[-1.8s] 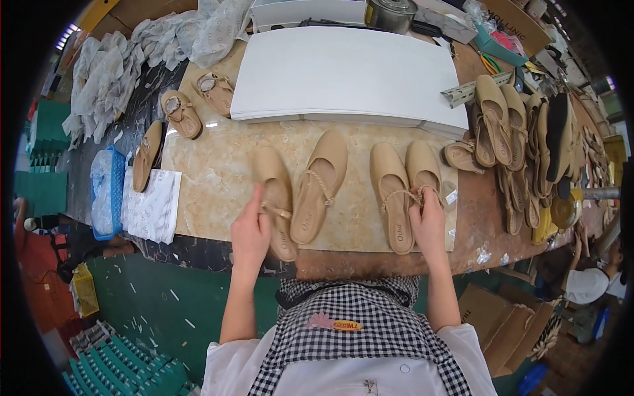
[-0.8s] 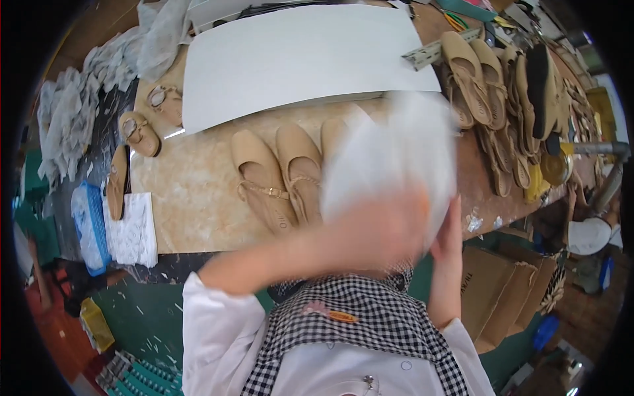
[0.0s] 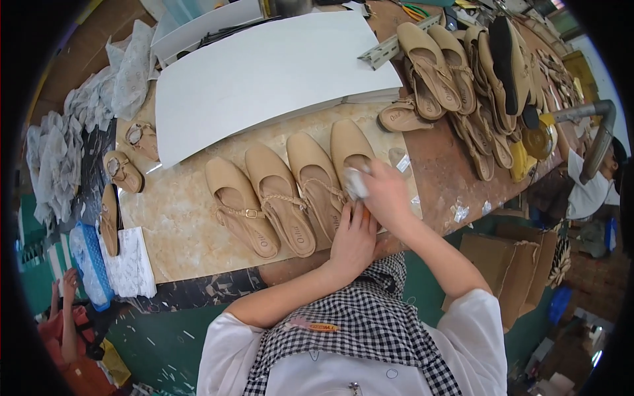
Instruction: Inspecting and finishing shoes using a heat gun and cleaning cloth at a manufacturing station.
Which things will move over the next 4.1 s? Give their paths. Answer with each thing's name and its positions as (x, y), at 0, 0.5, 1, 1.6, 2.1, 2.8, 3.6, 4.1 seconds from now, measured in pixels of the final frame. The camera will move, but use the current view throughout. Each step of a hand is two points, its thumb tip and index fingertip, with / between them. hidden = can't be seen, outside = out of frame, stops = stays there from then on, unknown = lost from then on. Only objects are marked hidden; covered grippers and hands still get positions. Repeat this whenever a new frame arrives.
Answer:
beige mule shoe: (278, 198) (278, 198) (278, 198) (278, 198) (278, 198) (277, 196) (275, 194) (259, 178)
beige mule shoe: (317, 183) (317, 183) (317, 183) (317, 183) (308, 183) (310, 175) (312, 166) (312, 166)
beige mule shoe: (354, 163) (350, 150) (358, 157) stops
white tissue paper sheet: (357, 182) (347, 152) hidden hidden (352, 143) stops
white tissue paper sheet: (272, 79) (272, 79) (356, 180) (345, 137) (318, 175) (312, 170) (302, 164) (302, 164)
white tissue paper sheet: hidden hidden (258, 79) (258, 79) (258, 79) (310, 153) (279, 211) (269, 185)
left hand: (383, 239)/(374, 209) (367, 196)/(360, 164) (372, 214)/(365, 209) (337, 210)/(328, 188) (356, 242)/(338, 214) (335, 165)/(334, 156) (327, 255)/(308, 230) (305, 208)/(291, 180)
right hand: (361, 181)/(360, 166) (361, 150)/(367, 121) (403, 177)/(389, 159) (336, 161)/(338, 128) (327, 178)/(322, 151) (385, 168)/(381, 143) (293, 211)/(286, 194) (282, 176)/(279, 149)

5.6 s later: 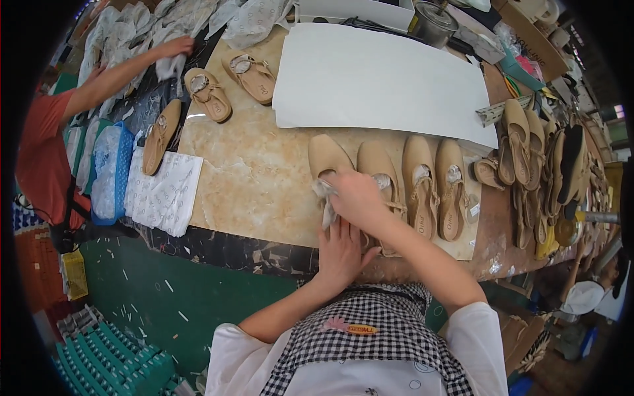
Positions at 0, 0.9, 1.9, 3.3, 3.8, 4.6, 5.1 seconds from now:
beige mule shoe: hidden hidden hidden (305, 188) (354, 192) stops
beige mule shoe: hidden hidden hidden (527, 144) (477, 192) (486, 198) (494, 205)
white tissue paper sheet: (326, 193) (336, 173) hidden hidden hidden hidden hidden
white tissue paper sheet: (381, 84) (381, 84) (381, 84) (381, 84) (381, 84) (443, 207) (463, 228)
left hand: (374, 247)/(355, 212) (373, 242)/(372, 213) (287, 109)/(280, 68) (292, 204)/(276, 173) (391, 90)/(386, 64) (452, 256)/(463, 242) (457, 207)/(458, 187)
right hand: (340, 189)/(332, 179) (343, 170)/(339, 143) (413, 161)/(412, 132) (500, 172)/(505, 161) (491, 207)/(492, 196) (471, 221)/(456, 207) (465, 235)/(485, 208)

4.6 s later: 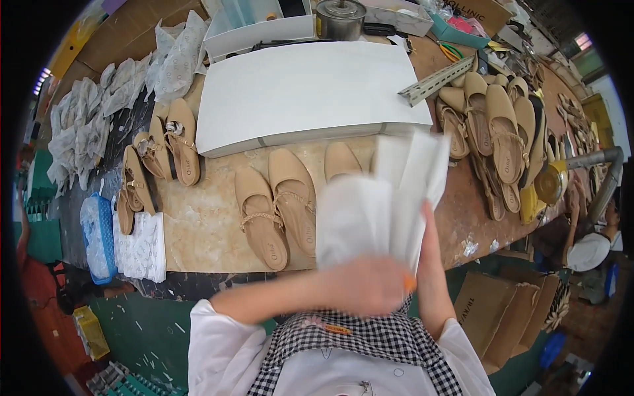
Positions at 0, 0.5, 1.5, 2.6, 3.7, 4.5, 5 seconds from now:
beige mule shoe: (400, 191) (383, 207) stops
white tissue paper sheet: (381, 203) (408, 221) (382, 171) stops
white tissue paper sheet: (312, 89) (312, 89) (312, 89) (312, 89) (314, 94) (327, 152) (343, 222)
left hand: (385, 256)/(397, 239) (387, 203)/(387, 180) (349, 120)/(344, 86) (347, 195)/(374, 159) (315, 122)/(308, 123) (320, 195)/(322, 184) (343, 204)/(342, 179)
right hand: (407, 213)/(393, 201) (404, 229)/(420, 195) (417, 203)/(424, 181) (400, 170)/(373, 147) (353, 168)/(345, 151) (372, 157)/(356, 140) (345, 235)/(350, 201)

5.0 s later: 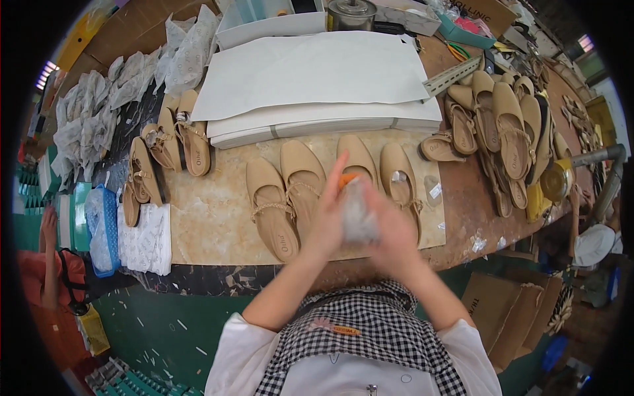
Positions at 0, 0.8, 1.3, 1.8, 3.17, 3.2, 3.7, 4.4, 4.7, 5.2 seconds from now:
beige mule shoe: (271, 209) (271, 209) (271, 209) (271, 209) (271, 209) (271, 209) (271, 209) (276, 207) (269, 195) (169, 156)
beige mule shoe: (304, 188) (304, 188) (304, 188) (304, 188) (304, 188) (304, 188) (304, 188) (304, 188) (304, 188) (216, 149)
beige mule shoe: (358, 168) (354, 175) (345, 196) (345, 196) (345, 196) (345, 196) (345, 196) (345, 196) (345, 196) (238, 194)
beige mule shoe: (400, 190) (400, 190) (400, 190) (400, 190) (400, 190) (400, 190) (400, 190) (400, 190) (400, 190) (299, 144)
white tissue paper sheet: (398, 177) (398, 177) (398, 177) (398, 177) (398, 177) (398, 177) (398, 177) (398, 177) (398, 177) (283, 131)
white tissue paper sheet: (358, 213) (356, 183) (355, 183) (354, 182) (354, 182) (354, 182) (354, 182) (354, 182) (354, 182) hidden
white tissue paper sheet: (312, 74) (312, 74) (400, 177) (295, 256) (289, 181) (289, 181) (289, 181) (289, 181) (264, 171) (221, 154)
white tissue paper sheet: hidden hidden (315, 85) (315, 85) (303, 85) (304, 86) (277, 220) (268, 205) (266, 196) (179, 166)
left hand: (357, 196)/(355, 171) (377, 214)/(370, 184) (371, 216)/(369, 206) (303, 200)/(300, 179) (329, 91)/(318, 83) (344, 105)/(333, 98) (280, 209)/(264, 185) (328, 258)/(301, 231) (309, 243)/(286, 212) (182, 209)/(168, 188)
right hand: (359, 227)/(364, 193) (361, 180)/(362, 154) (409, 186)/(405, 166) (310, 247)/(301, 205) (386, 212)/(387, 184) (393, 206)/(397, 177) (315, 220)/(310, 172) (280, 200)/(270, 178) (292, 188)/(293, 153) (249, 194)/(238, 171)

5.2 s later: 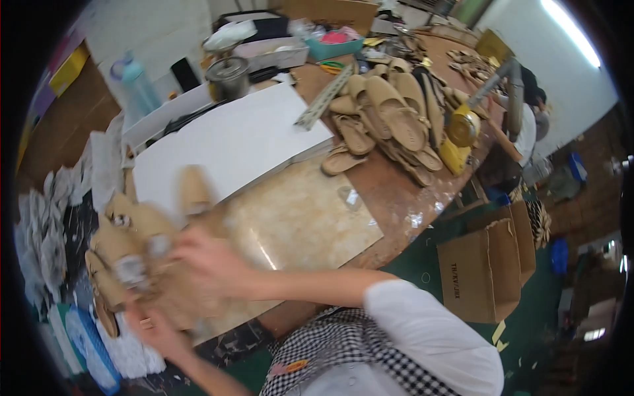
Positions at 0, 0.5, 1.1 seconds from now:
bunch of beige mule shoes: (401, 109) (404, 101) (270, 206)
left hand: (148, 306)/(129, 291) (163, 268)/(174, 254) (375, 376)/(428, 343)
right hand: (194, 270)/(177, 254) (371, 125)/(388, 89) (303, 211)/(302, 157)

